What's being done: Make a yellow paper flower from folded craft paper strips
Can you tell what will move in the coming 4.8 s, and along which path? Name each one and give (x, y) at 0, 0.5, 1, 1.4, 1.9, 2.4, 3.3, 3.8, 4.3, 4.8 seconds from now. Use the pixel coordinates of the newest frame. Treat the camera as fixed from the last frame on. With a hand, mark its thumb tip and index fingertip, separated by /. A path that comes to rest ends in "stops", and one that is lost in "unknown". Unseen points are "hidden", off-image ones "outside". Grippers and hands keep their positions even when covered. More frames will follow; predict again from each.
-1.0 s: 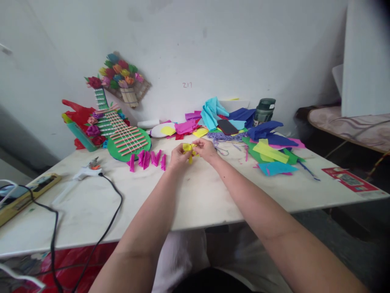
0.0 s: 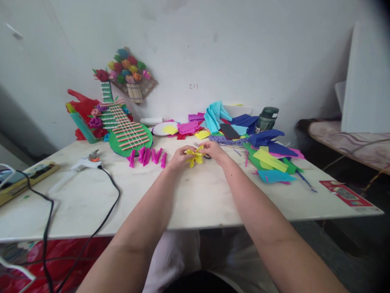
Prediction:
yellow paper flower: (194, 155) (195, 157) (196, 162) (197, 162) (196, 163) (197, 163) (196, 154) stops
right hand: (198, 151)/(197, 146) (199, 153)/(201, 153) (201, 157)/(201, 157) (201, 157)/(202, 157) (199, 159)/(202, 159) (198, 159)/(200, 159) (198, 148)/(200, 150) stops

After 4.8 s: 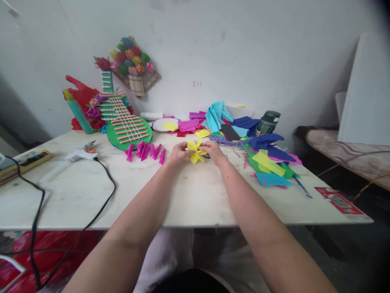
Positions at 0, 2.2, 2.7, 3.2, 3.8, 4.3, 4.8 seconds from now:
left hand: (196, 152)/(193, 149) (194, 151)/(191, 146) (195, 150)/(192, 146) (194, 147)/(191, 146) (191, 141)/(191, 140) (195, 149)/(195, 147) (191, 148)/(194, 149)

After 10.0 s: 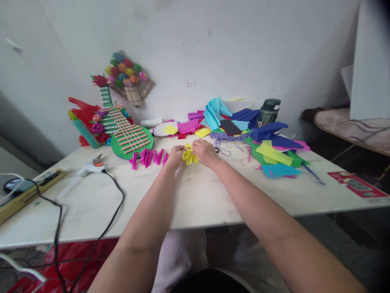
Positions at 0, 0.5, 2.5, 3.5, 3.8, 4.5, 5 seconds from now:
yellow paper flower: (190, 155) (188, 154) (187, 154) (191, 149) stops
left hand: (191, 151)/(189, 153) (189, 151)/(188, 152) (189, 148)/(188, 151) (191, 150)/(189, 145) (191, 149)/(189, 144) (182, 142)/(184, 135) (189, 149)/(186, 136)
right hand: (192, 150)/(193, 151) (191, 149)/(193, 151) (191, 151)/(191, 152) (200, 140)/(200, 139) (199, 141)/(198, 142) stops

